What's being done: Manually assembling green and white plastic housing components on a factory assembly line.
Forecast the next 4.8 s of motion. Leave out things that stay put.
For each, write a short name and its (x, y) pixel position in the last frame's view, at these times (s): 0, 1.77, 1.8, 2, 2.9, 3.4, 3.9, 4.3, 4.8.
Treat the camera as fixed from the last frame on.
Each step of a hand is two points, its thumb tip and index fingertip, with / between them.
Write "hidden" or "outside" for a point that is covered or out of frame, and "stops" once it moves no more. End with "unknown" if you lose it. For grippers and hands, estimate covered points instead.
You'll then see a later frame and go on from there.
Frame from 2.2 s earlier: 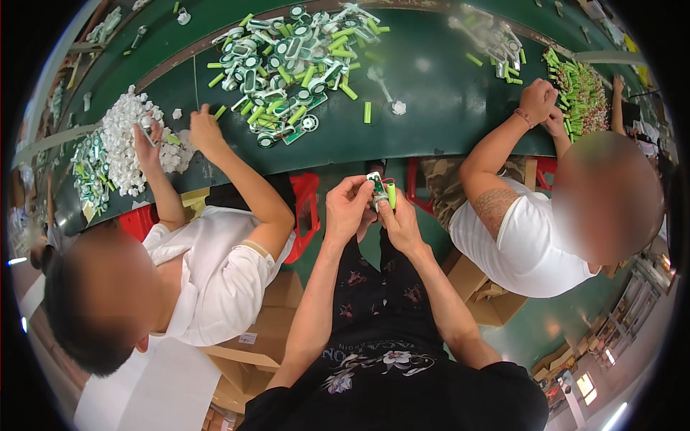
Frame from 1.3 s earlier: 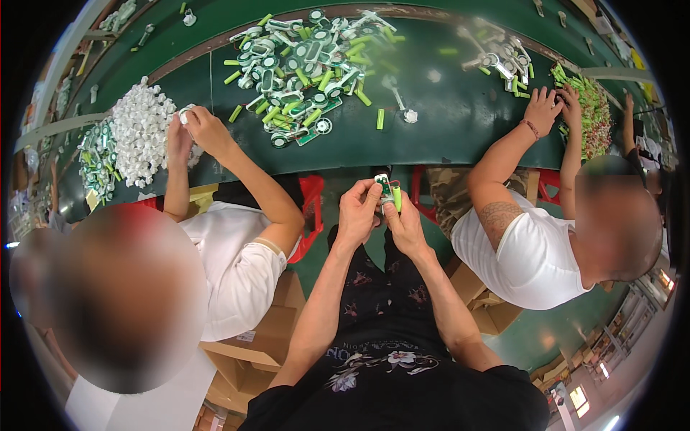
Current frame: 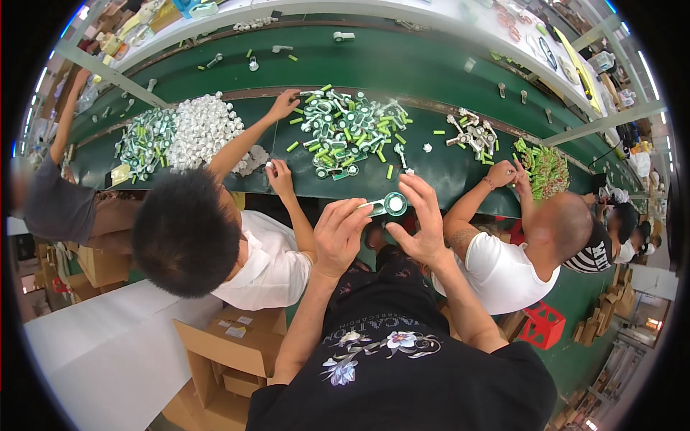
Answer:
green and white housing with circuit board and battery: (386, 206) (373, 248) (373, 247) (372, 235) (371, 232) (371, 231) (377, 232) (374, 244) (370, 239)
small round green and white cap: (396, 204) (385, 244) (385, 243) hidden hidden hidden hidden hidden hidden
left hand: (370, 217)/(368, 204) (357, 259)/(355, 257) (357, 259)/(355, 257) (357, 254)/(351, 239) (349, 242)/(359, 234) (348, 241)/(360, 236) (361, 250)/(359, 234) (380, 253)/(369, 237) (368, 249)/(367, 236)
right hand: (387, 224)/(401, 183) (383, 256)/(377, 234) (383, 255)/(376, 234) (384, 249)/(380, 212) (389, 230)/(374, 208) (375, 259)/(368, 212) (385, 242)/(379, 206) (376, 246)/(380, 222) (380, 237)/(376, 213)

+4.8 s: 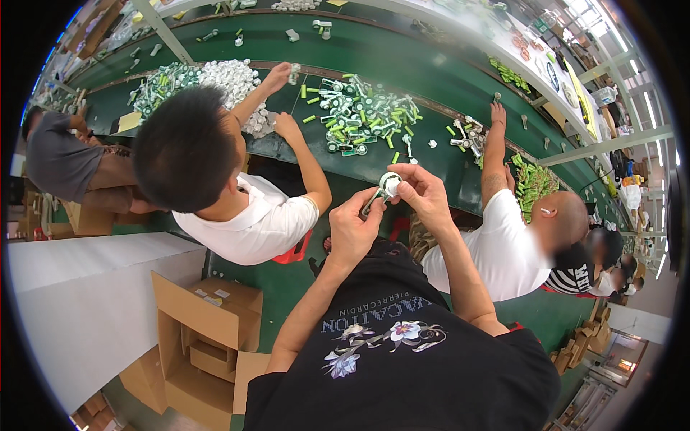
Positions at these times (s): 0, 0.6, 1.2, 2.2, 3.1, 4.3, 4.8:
green and white housing with circuit board and battery: (383, 191) (387, 190) (379, 191) (382, 210) (391, 186) (396, 182) (402, 192)
left hand: (380, 199)/(379, 189) (372, 197)/(381, 187) (366, 197)/(376, 188) (382, 191)/(384, 214) (369, 190)/(378, 189) (384, 199)/(379, 186) (387, 211)/(387, 200)
right hand: (395, 186)/(390, 169) (383, 205)/(376, 181) (377, 205)/(377, 186) (377, 222)/(385, 197) (395, 194)/(395, 177) (397, 201)/(381, 176) (400, 207)/(384, 189)

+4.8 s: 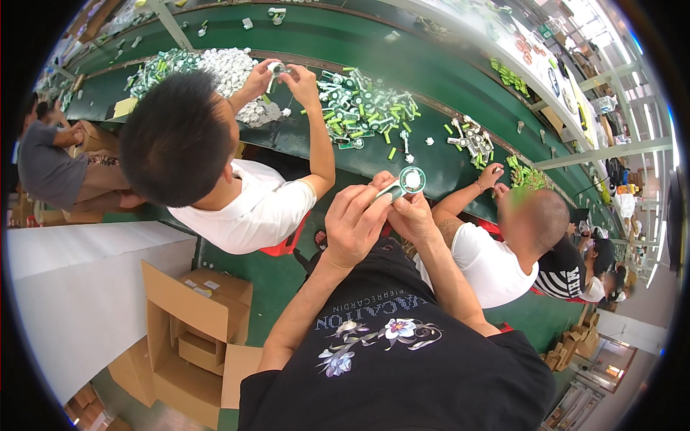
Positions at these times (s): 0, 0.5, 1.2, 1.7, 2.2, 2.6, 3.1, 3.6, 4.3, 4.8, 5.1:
green and white housing with circuit board and battery: (401, 185) (398, 187) (398, 188) (397, 191) (395, 192) (394, 191) (389, 181) (382, 177) (407, 184) (393, 191) (398, 192)
left hand: (385, 203)/(386, 192) (384, 204)/(385, 195) (382, 206)/(383, 196) (382, 207)/(383, 198) (380, 208)/(379, 199) (379, 208)/(380, 198) (373, 201)/(369, 183) (368, 194)/(371, 174) (363, 227)/(362, 220) (352, 233)/(353, 230) (357, 229)/(359, 227)
right hand: (398, 200)/(383, 181) (396, 203)/(381, 185) (392, 205)/(381, 189) (393, 208)/(382, 189) (389, 210)/(378, 192) (387, 207)/(376, 185) (386, 190)/(395, 159) (376, 199)/(368, 188) (402, 184)/(393, 187) (392, 193)/(384, 197) (396, 193)/(388, 197)

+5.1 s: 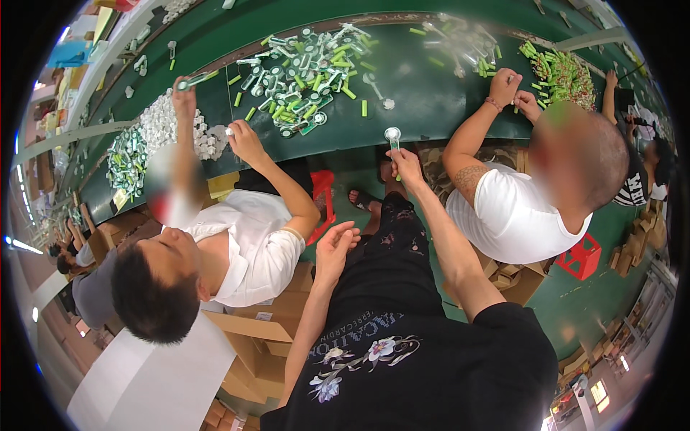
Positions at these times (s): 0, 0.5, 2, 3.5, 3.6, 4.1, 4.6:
green and white housing with circuit board and battery: (395, 144) (354, 178) (345, 198) (334, 209) (335, 208) stops
left hand: (349, 230)/(353, 222) (348, 195)/(326, 167) (329, 198)/(333, 184) (330, 219)/(321, 189) (331, 220)/(323, 189) (328, 218)/(329, 193) (327, 213)/(322, 191)
right hand: (392, 148)/(386, 155) (375, 181)/(371, 167) (354, 192)/(343, 187) (351, 217)/(355, 208) (352, 219)/(357, 206) (362, 200)/(361, 201) (359, 201)/(355, 206)

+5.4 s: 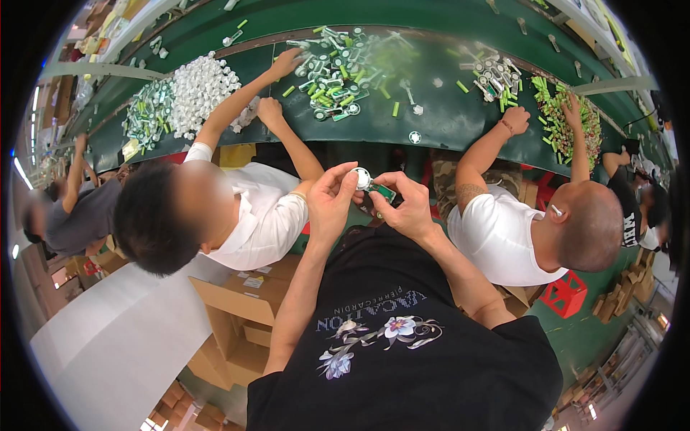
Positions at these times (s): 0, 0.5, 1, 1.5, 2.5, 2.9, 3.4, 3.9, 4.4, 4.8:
left hand: (355, 176)/(355, 164) (371, 193)/(363, 159) (369, 199)/(360, 166) (371, 199)/(362, 167) (362, 190)/(355, 168) (343, 182)/(343, 170) stops
right hand: (376, 191)/(379, 182) (380, 192)/(382, 187) (379, 196)/(380, 191) (380, 196)/(382, 194) (377, 199)/(372, 185) (375, 195)/(364, 185) stops

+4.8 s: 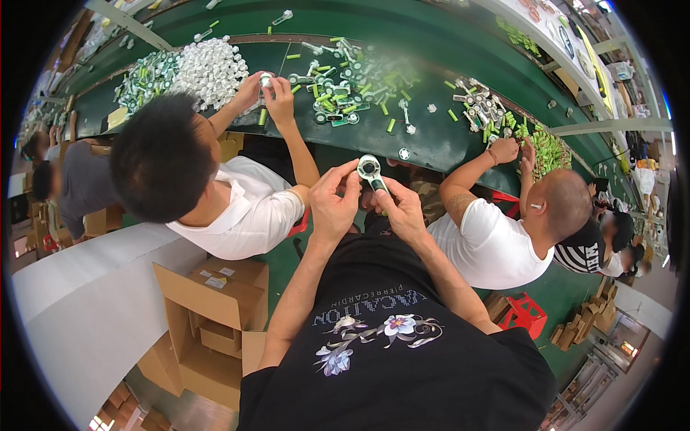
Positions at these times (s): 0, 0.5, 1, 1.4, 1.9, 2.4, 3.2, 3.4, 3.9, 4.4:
green and white housing with circuit board and battery: (372, 175) (374, 166) (376, 155) (364, 151) (368, 147) (368, 151) (360, 175) (360, 181) (362, 191) (364, 200)
small round green and white cap: (404, 154) (404, 154) (404, 154) (407, 153) (400, 150) (389, 138) (369, 168) (368, 175) (368, 186) (369, 196)
left hand: (355, 172)/(357, 160) (363, 169)/(362, 154) (379, 160)/(366, 149) (355, 146)/(356, 136) (364, 144)/(367, 138) (373, 156)/(367, 139) (361, 185)/(361, 157) (359, 191)/(362, 163) (360, 191)/(364, 174) (363, 200)/(366, 185)
right hand: (377, 192)/(369, 179) (379, 182)/(375, 170) (384, 173)/(385, 155) (407, 160)/(412, 148) (399, 149)/(403, 141) (390, 141)/(391, 131) (367, 183)/(362, 155) (368, 193)/(360, 163) (368, 205)/(361, 176) (368, 213)/(361, 186)

